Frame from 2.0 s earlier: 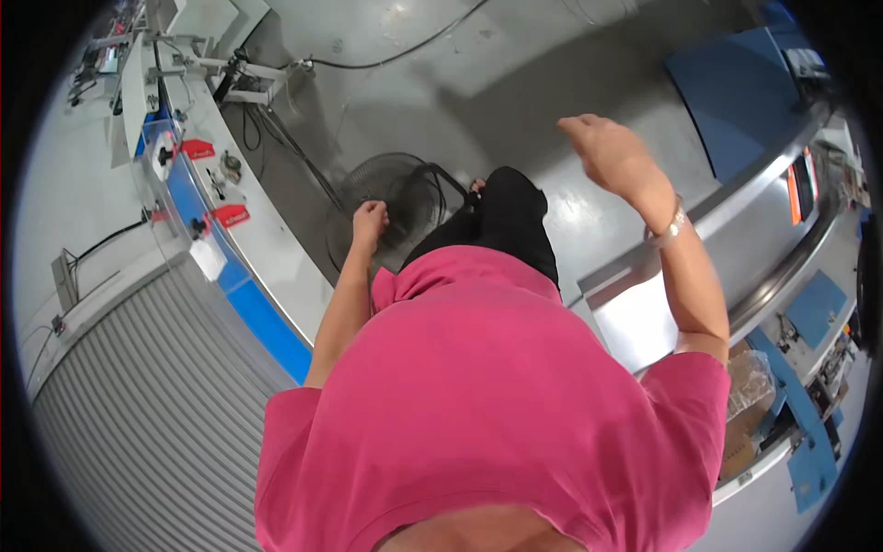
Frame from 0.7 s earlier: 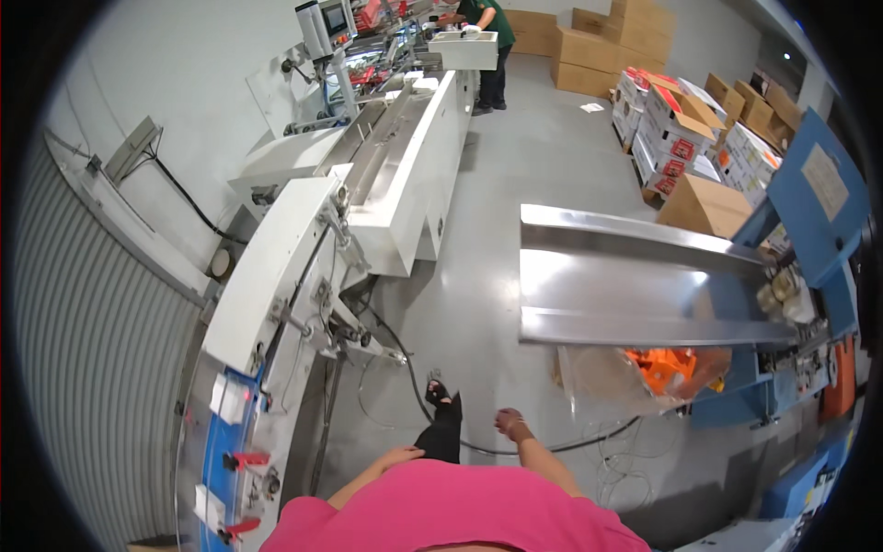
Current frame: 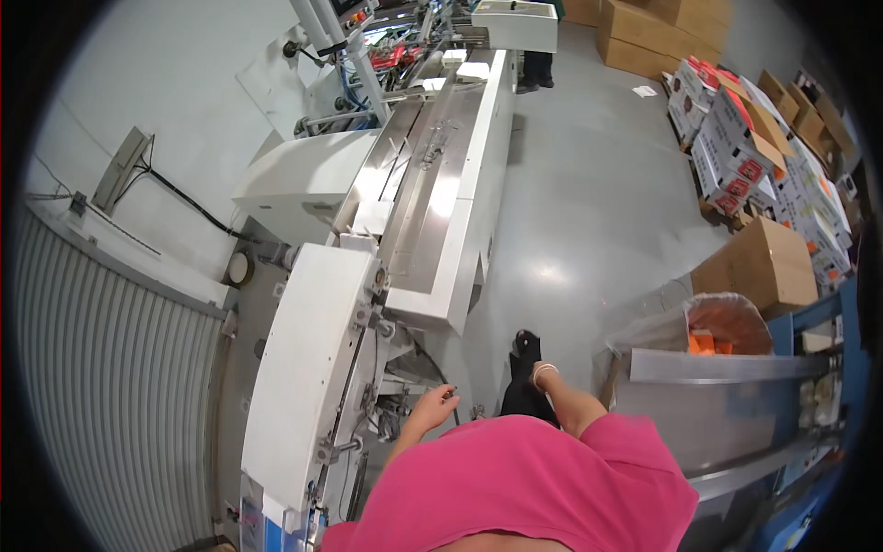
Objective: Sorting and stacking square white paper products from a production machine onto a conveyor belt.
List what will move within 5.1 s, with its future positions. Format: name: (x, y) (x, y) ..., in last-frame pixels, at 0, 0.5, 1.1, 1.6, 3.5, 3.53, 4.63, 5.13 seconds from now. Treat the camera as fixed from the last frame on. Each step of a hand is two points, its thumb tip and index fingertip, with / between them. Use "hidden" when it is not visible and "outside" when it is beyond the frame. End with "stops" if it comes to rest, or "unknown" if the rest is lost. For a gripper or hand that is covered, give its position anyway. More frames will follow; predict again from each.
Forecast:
stack of white paper squares: (473, 70) (473, 70) (473, 70) (473, 70) (462, 241) (455, 242) (382, 283) (369, 292)
stack of white paper squares: hidden hidden hidden hidden (352, 259) (352, 259) (356, 276) (322, 221)
left hand: (457, 399)/(452, 391) (508, 263)/(502, 260) (504, 158)/(505, 161) (493, 130)/(493, 135) (478, 277)/(461, 301) (477, 284)/(460, 311) (406, 323)/(397, 338) (400, 356)/(390, 362)
right hand: (540, 386)/(539, 383) (560, 286)/(559, 288) (509, 135)/(509, 138) (471, 85)/(477, 81) (371, 210)/(368, 213) (361, 210)/(359, 209) (363, 286)/(372, 286) (334, 226)/(340, 226)

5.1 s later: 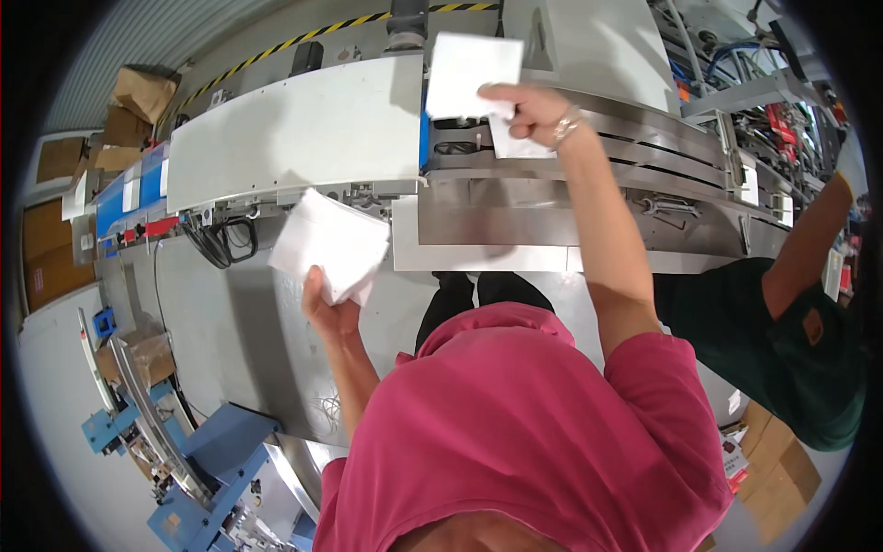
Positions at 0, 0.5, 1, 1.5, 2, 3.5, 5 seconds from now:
stack of white paper squares: (331, 246) (298, 253) (242, 283) (221, 261) (192, 284) (138, 296) (100, 286)
stack of white paper squares: (473, 76) (268, 219) (208, 282) (170, 226) (155, 284) (130, 290) (135, 185)
left hand: (313, 269)/(320, 240) (298, 262)/(304, 239) (244, 282)/(241, 270) (210, 271)/(211, 263) (181, 295)/(154, 288) (132, 311)/(135, 298) (100, 295)/(101, 285)
right hand: (482, 91)/(488, 99) (297, 222)/(307, 220) (221, 273)/(230, 266) (190, 225)/(187, 210) (146, 250)/(129, 263) (123, 279)/(122, 275) (121, 184)/(124, 167)

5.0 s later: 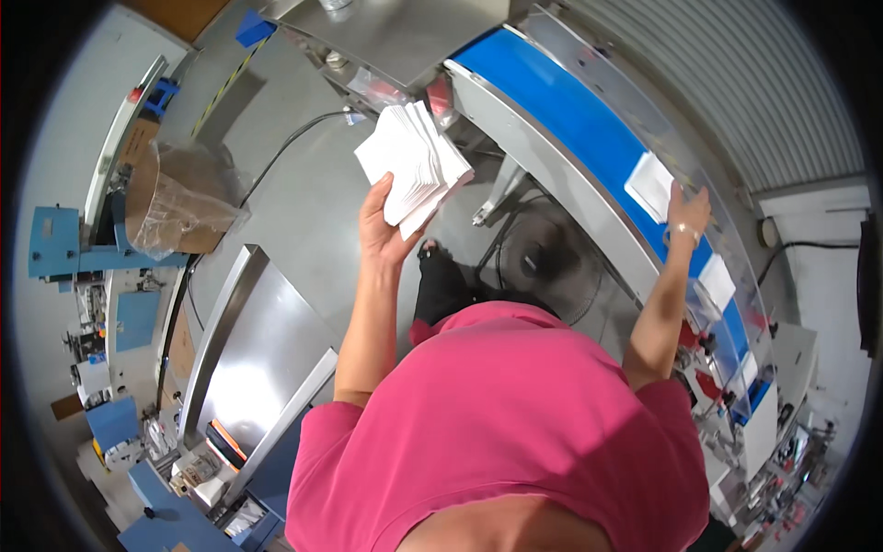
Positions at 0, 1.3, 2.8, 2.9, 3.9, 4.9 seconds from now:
stack of white paper squares: (411, 163) (439, 6) (396, 10) stops
left hand: (382, 175)/(408, 159) (421, 14)/(450, 17) (397, 31)/(410, 1) (399, 38)/(410, 16) (398, 12)/(406, 28) (407, 51)/(417, 48)
right hand: (676, 181)/(703, 189) (443, 3)/outside (422, 34)/(431, 23) (425, 41)/(433, 28) (439, 23)/(444, 24) (413, 48)/(428, 44)

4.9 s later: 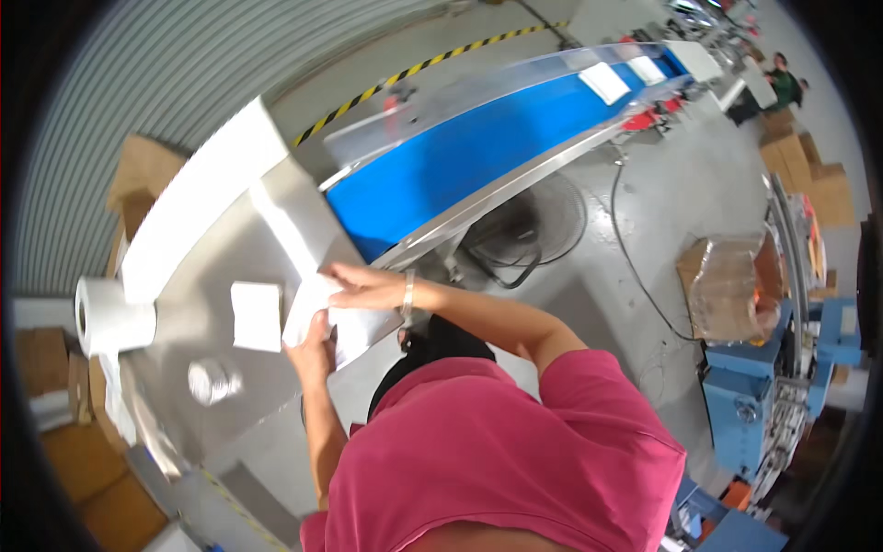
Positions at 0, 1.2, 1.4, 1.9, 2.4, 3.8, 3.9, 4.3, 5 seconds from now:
stack of white paper squares: (257, 316) (259, 316) (266, 322) (284, 336) (280, 331) (278, 315) (279, 312) (277, 307) (287, 290)
stack of white paper squares: (312, 309) (436, 150) (436, 150) (436, 150) hidden hidden hidden hidden hidden
left hand: (323, 312)/(313, 298) (278, 378)/(284, 375) (274, 377)/(269, 375) (295, 345)/(291, 339) (264, 356)/(288, 331) (287, 308)/(283, 295) (284, 302)/(283, 289) (303, 311)/(275, 295) (281, 281)/(293, 267)
right hand: (334, 304)/(326, 284) (269, 301)/(267, 269) (274, 307)/(272, 287) (290, 314)/(282, 282) (307, 343)/(311, 335) (287, 269)/(295, 263) (290, 262)/(300, 257) (318, 301)/(290, 259) (298, 245)/(314, 239)

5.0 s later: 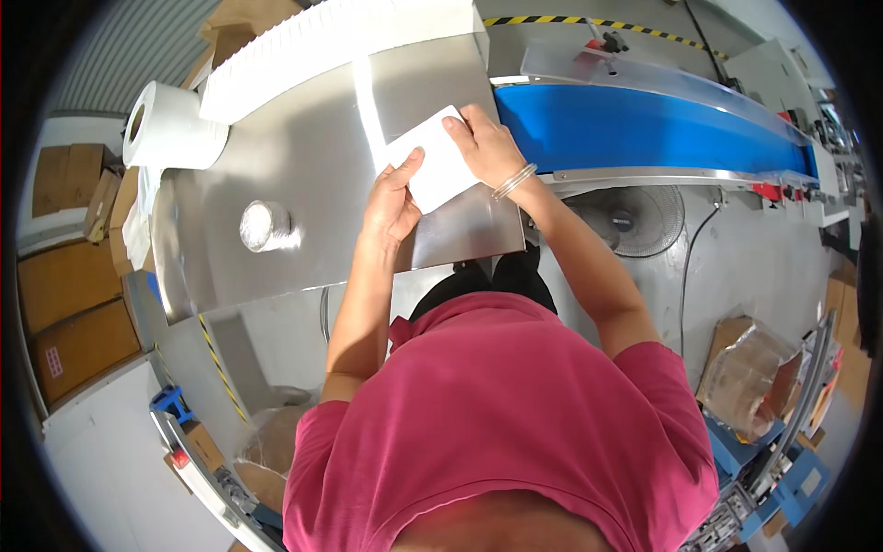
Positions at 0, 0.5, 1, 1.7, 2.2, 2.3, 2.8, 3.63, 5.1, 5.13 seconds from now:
stack of white paper squares: (433, 159) (532, 134) (601, 153) (598, 147) (579, 136) (592, 121) (702, 120) hidden hidden hidden
left hand: (417, 148)/(429, 141) (519, 119)/(519, 109) (593, 128)/(596, 127) (593, 149)/(588, 136) (567, 146)/(564, 135) (568, 142)/(566, 136) (526, 157)/(529, 156) (467, 210)/(469, 201) (233, 165)/(214, 159) (227, 152)/(213, 148)
right hand: (449, 121)/(463, 124) (553, 114)/(541, 111) (622, 133)/(613, 140) (612, 131)/(600, 139) (593, 126)/(587, 112) (612, 115)/(609, 106) (708, 105)/(723, 105) (541, 76)/(533, 51) outside outside

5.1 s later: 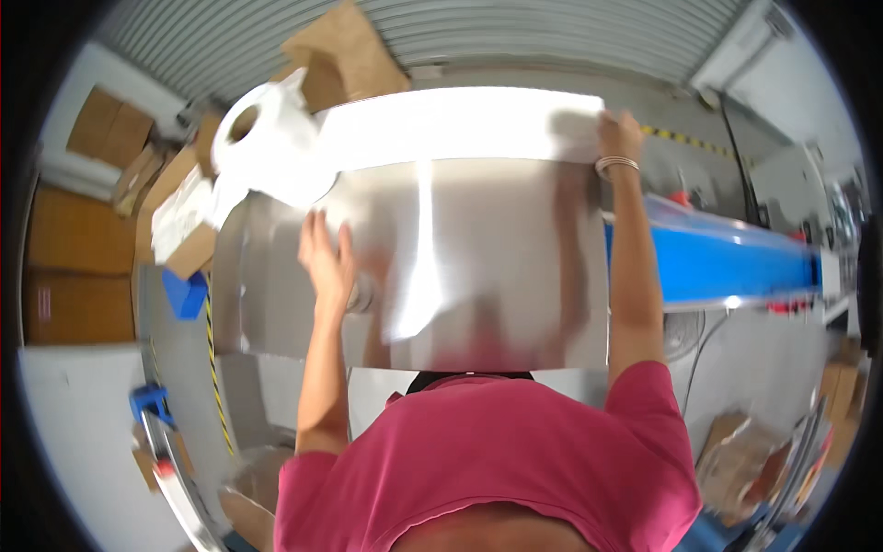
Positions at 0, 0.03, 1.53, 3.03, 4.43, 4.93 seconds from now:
long row of folded white paper: (462, 126) (462, 126) (479, 123) (472, 138) (459, 289) (451, 289)
left hand: (347, 225)/(324, 208) (343, 207)/(325, 195) (349, 105)/(343, 110) (386, 131)/(371, 139) (305, 284)/(312, 278) (308, 292)/(314, 285)
right hand: (606, 119)/(613, 122) (608, 120)/(616, 123) (598, 120)/(610, 126) (550, 128)/(576, 131) (604, 275)/(609, 266) (568, 289)/(586, 262)

